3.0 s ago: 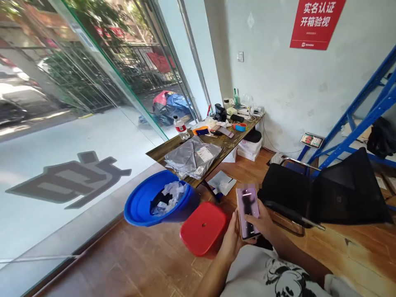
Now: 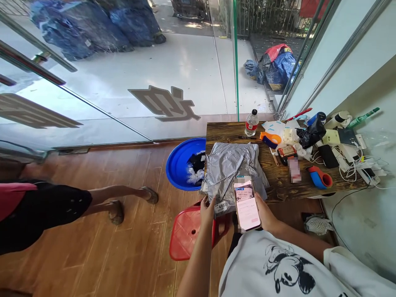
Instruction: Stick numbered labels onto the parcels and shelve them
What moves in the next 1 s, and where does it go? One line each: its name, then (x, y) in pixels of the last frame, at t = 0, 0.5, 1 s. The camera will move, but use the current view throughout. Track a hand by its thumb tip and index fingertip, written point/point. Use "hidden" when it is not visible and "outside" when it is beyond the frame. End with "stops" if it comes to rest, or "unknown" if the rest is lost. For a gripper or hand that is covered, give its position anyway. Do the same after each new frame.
smartphone: (247, 205) (247, 216) (239, 202)
gray plastic mailer parcel: hidden (212, 187) (160, 234)
right hand: (254, 195)/(247, 197) (252, 202)/(244, 204) (246, 190)/(239, 194)

